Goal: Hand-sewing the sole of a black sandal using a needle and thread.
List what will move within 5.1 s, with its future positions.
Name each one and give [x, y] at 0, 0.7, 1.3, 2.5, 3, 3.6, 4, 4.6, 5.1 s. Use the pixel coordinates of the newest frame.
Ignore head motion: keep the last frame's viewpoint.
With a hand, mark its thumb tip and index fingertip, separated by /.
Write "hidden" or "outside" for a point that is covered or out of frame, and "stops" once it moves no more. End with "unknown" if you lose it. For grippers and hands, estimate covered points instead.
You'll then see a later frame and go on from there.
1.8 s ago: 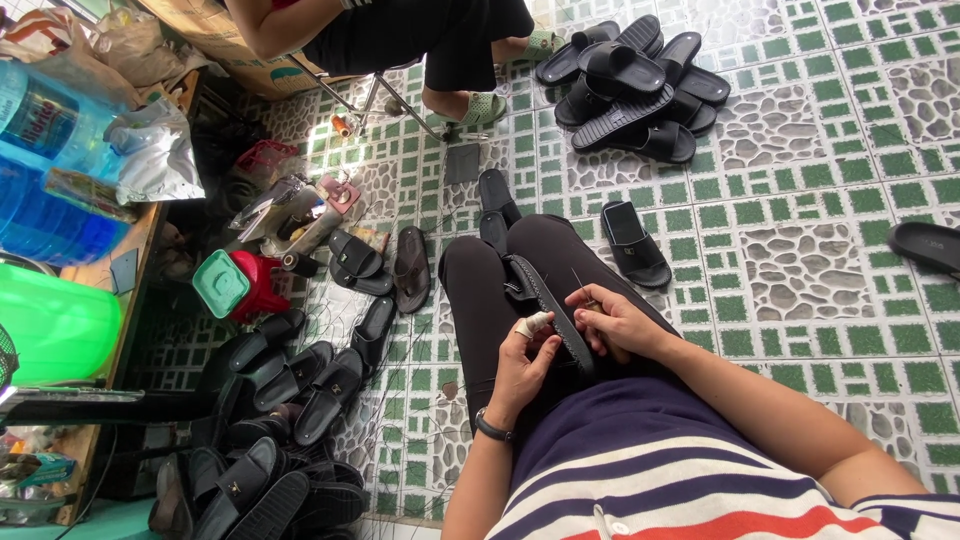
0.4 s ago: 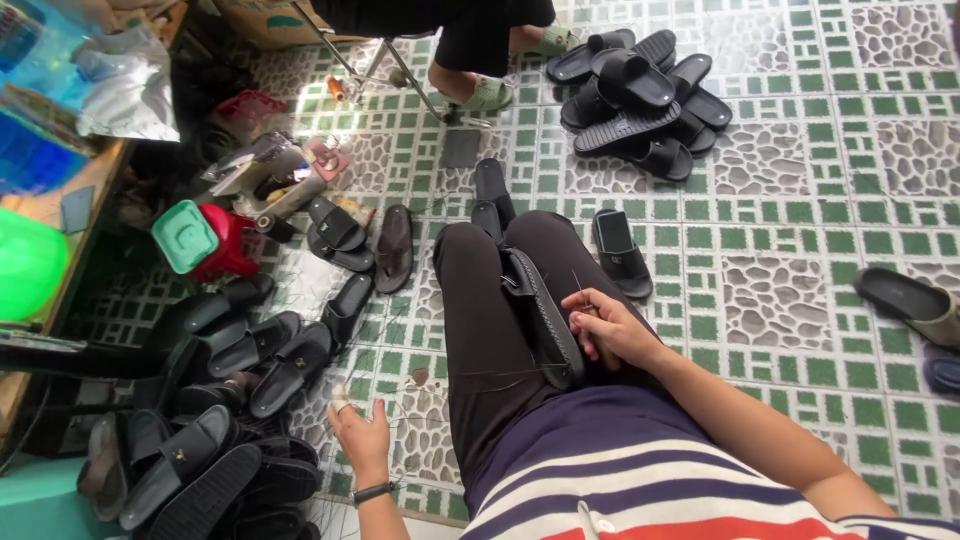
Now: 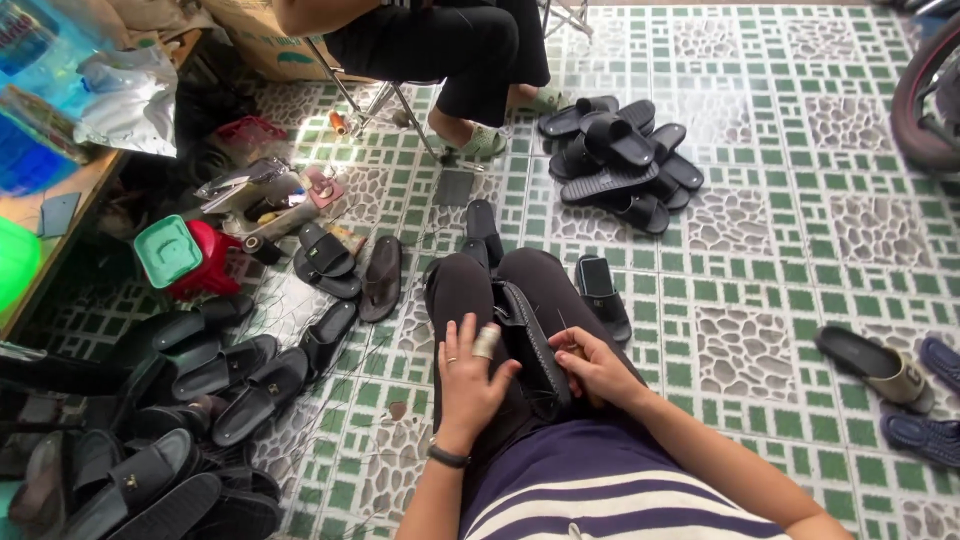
black slide sandal: [533, 345] [537, 340] [535, 343] [530, 343] [531, 325] [533, 333] [533, 341] [532, 340] [531, 332]
sewing awl needle: [569, 336] [571, 326] [571, 331] [566, 334] [569, 312] [570, 316] [572, 329] [570, 328] [567, 319]
left hand: [522, 365]/[494, 325] [515, 360]/[501, 331] [513, 359]/[500, 332] [507, 356]/[495, 330] [508, 341]/[496, 316] [509, 347]/[497, 321] [510, 353]/[498, 329] [507, 354]/[495, 330] [553, 404]/[545, 370]
right hand: [563, 356]/[555, 344] [561, 345]/[556, 333] [562, 345]/[556, 333] [557, 342]/[550, 331] [557, 328]/[552, 317] [562, 333]/[557, 322] [563, 339]/[557, 328] stops

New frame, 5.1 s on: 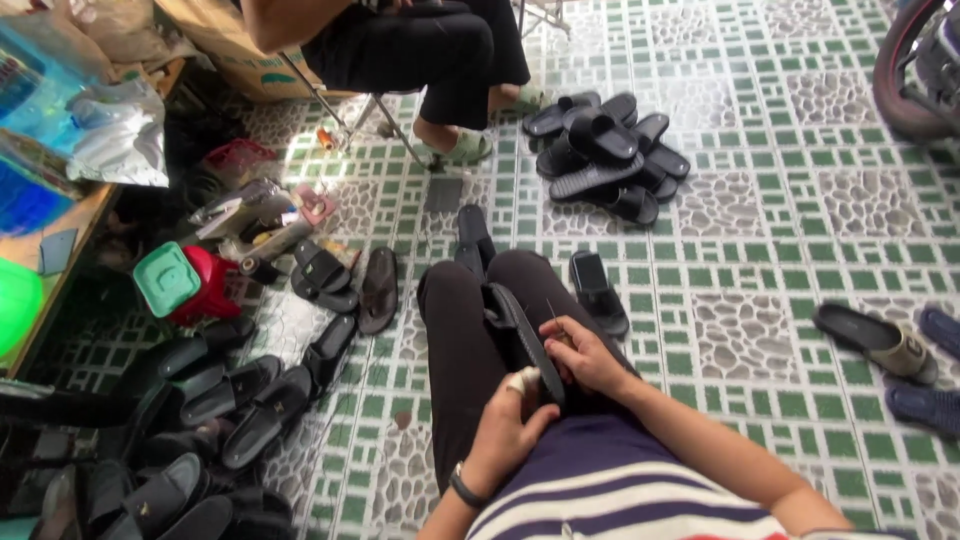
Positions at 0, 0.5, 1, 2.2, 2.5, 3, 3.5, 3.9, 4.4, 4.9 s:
black slide sandal: [523, 343] [528, 359] [525, 365] [528, 343] [526, 336] [480, 299] [484, 312] [489, 316] [495, 321] [486, 318]
sewing awl needle: [558, 327] [566, 344] [561, 347] [568, 348] [572, 351] [559, 344] [529, 358] [536, 363] [530, 369] [545, 373]
thin black thread: hidden [510, 406] hidden hidden hidden [435, 379] [427, 379] stops
left hand: [550, 414]/[540, 381] [487, 403]/[486, 407] [323, 434]/[309, 424] [564, 386]/[553, 345] [564, 407]/[552, 356] [517, 365]/[505, 364] [521, 368]/[505, 346] [524, 371]/[511, 354] [532, 381]/[517, 367] [516, 370]/[502, 375]
right hand: [553, 353]/[543, 341] [558, 359]/[551, 346] [554, 360]/[546, 348] [563, 366]/[555, 355] [565, 370]/[557, 359] [570, 348]/[556, 338] [552, 355]/[527, 352] [559, 360]/[532, 357] [551, 370]/[525, 362] [549, 377]/[555, 369]

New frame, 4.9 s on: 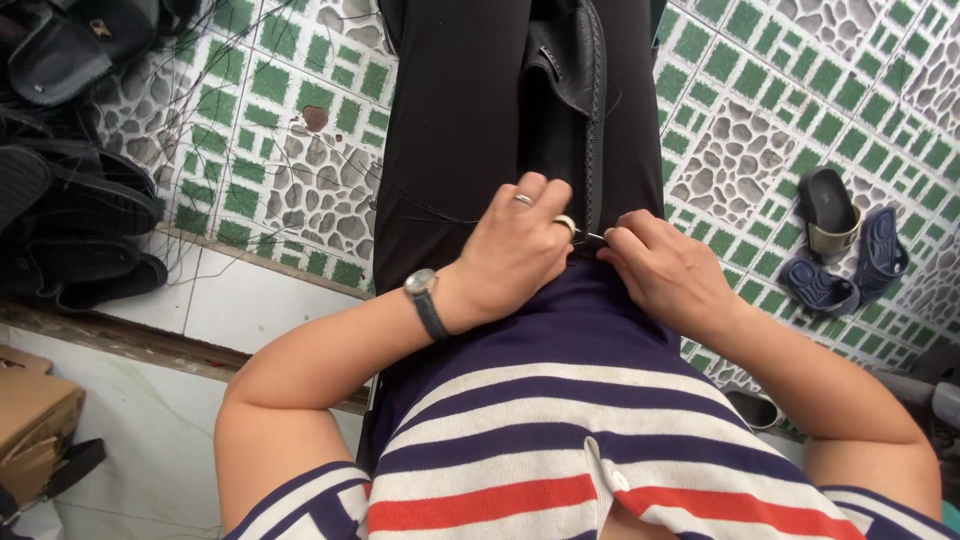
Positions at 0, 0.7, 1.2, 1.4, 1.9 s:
black slide sandal: [566, 114] [581, 113] [594, 115] [594, 107] [585, 111]
sewing awl needle: [598, 237] [592, 229] [633, 255] [620, 264] [605, 266]
thin black thread: [435, 214] [449, 219] [459, 222] [453, 219] [448, 221]
left hand: [574, 235]/[552, 236] [569, 234]/[574, 204] [599, 250]/[603, 192] [570, 264]/[583, 191] [574, 281]/[587, 203]
right hand: [605, 250]/[615, 238] [602, 251]/[599, 220] [642, 281]/[634, 240] [617, 273]/[607, 267] [608, 273]/[598, 269]

